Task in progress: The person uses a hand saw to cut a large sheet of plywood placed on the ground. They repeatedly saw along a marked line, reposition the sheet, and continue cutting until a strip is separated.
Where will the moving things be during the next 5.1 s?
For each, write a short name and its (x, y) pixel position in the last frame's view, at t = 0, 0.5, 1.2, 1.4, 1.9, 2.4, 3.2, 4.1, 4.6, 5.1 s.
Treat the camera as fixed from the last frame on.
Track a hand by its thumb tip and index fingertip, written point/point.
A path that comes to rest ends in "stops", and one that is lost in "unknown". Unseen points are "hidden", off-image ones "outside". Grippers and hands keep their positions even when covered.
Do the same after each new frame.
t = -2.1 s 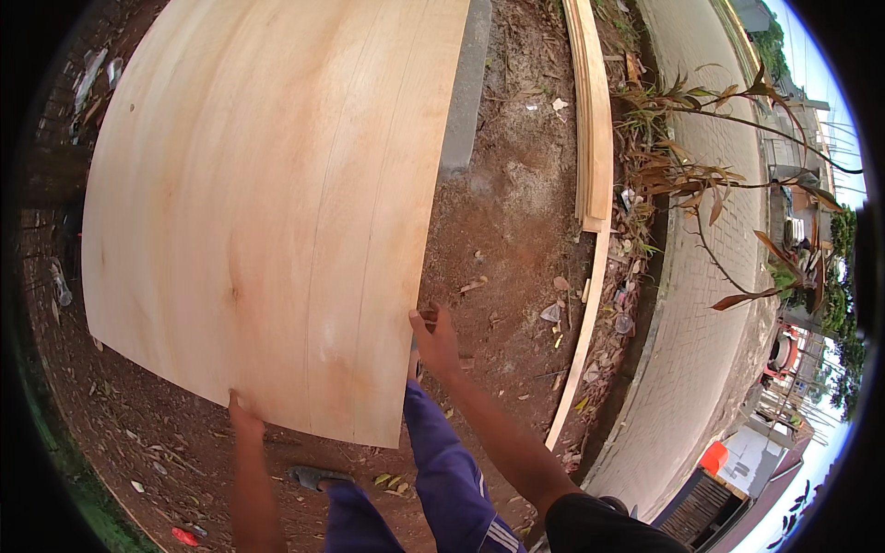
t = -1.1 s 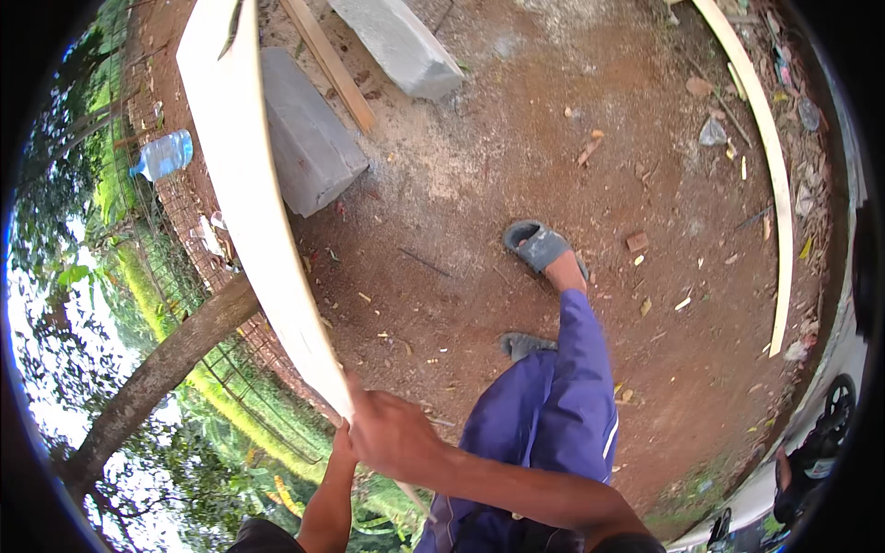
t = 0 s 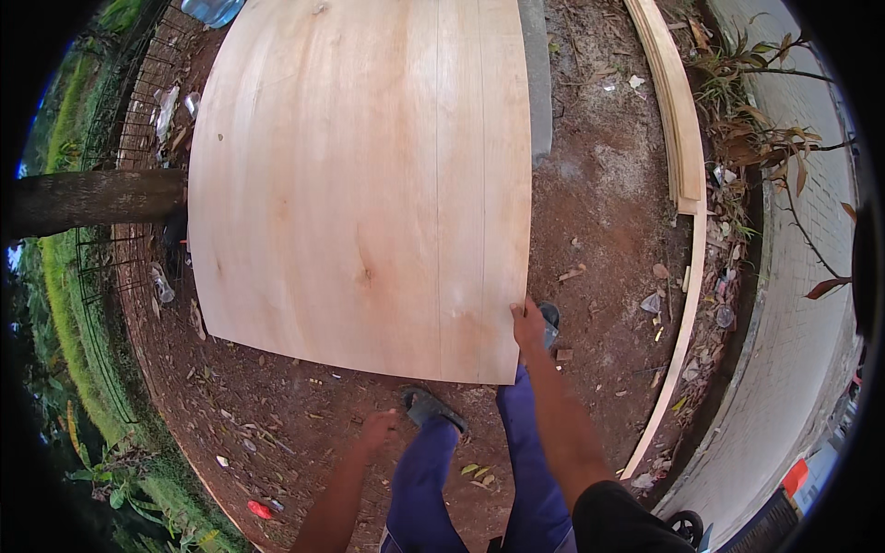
large plywood sheet: (362, 145) (369, 119) (372, 34) stops
left hand: (389, 414)/(388, 419) (411, 526)/(406, 526) (341, 484)/(340, 503) (337, 465)/(331, 480) (265, 219)/(255, 226) (410, 2)/outside outside outside stops
right hand: (511, 305)/(518, 298) (498, 332)/(507, 339) (575, 451)/(583, 443) (580, 476)/(585, 475) (579, 419)/(574, 418) outside (405, 20)/(411, 3) (478, 42)/(497, 39) (489, 31)/(506, 28) (507, 26)/(517, 31)

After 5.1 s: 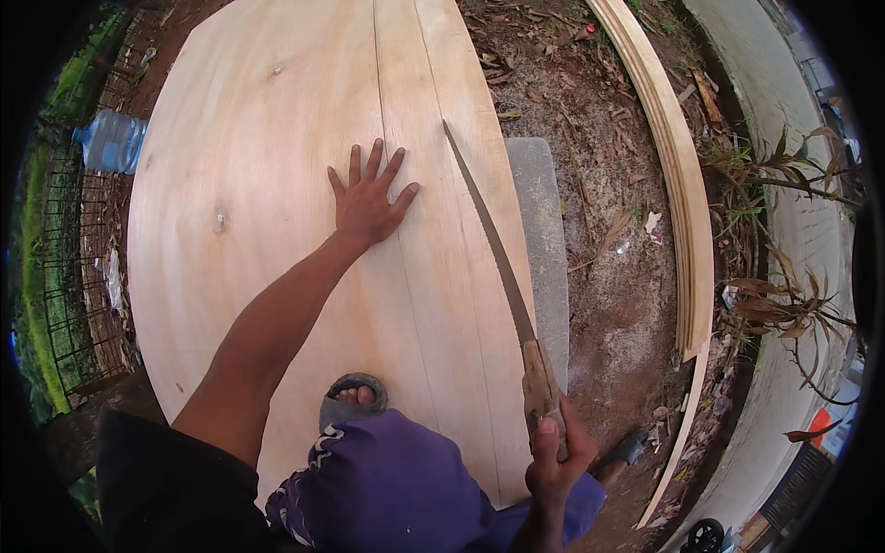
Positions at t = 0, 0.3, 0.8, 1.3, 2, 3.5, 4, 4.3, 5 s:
hand saw with wooden handle: (517, 304) (490, 243) (470, 180) (468, 157) (488, 271) (463, 243) (475, 270) (478, 177) (470, 237)
right hand: (541, 419)/(551, 387) (513, 345)/(523, 317) (495, 259)/(506, 239) (486, 215)/(492, 205) (497, 340)/(512, 315) (485, 282)/(488, 267) (490, 343)/(502, 318) (485, 234)/(487, 230) (485, 309)/(496, 290)

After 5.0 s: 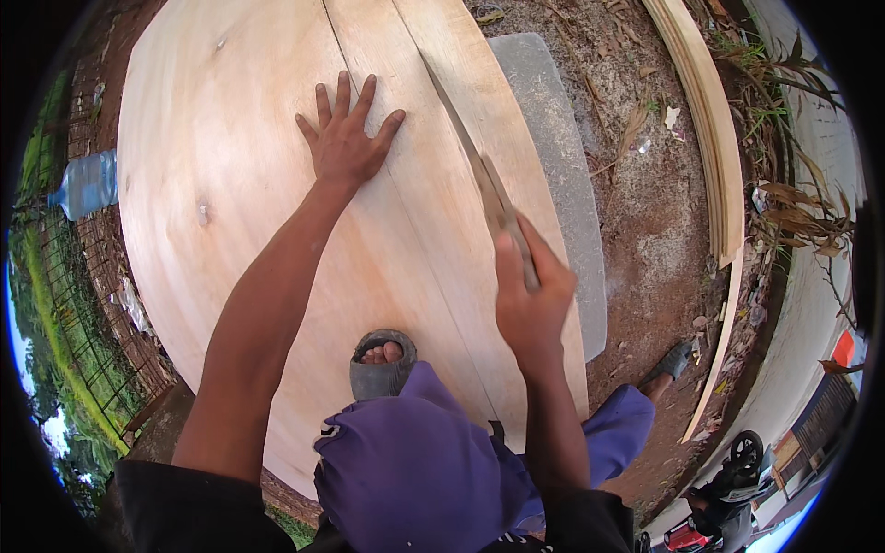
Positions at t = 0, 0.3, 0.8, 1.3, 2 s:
hand saw with wooden handle: (474, 159) (476, 148) (487, 200) (520, 287) (480, 142)
right hand: (507, 243)/(516, 216) (510, 222)/(518, 197) (522, 276)/(531, 248) (544, 389)/(558, 352) (505, 230)/(516, 205)

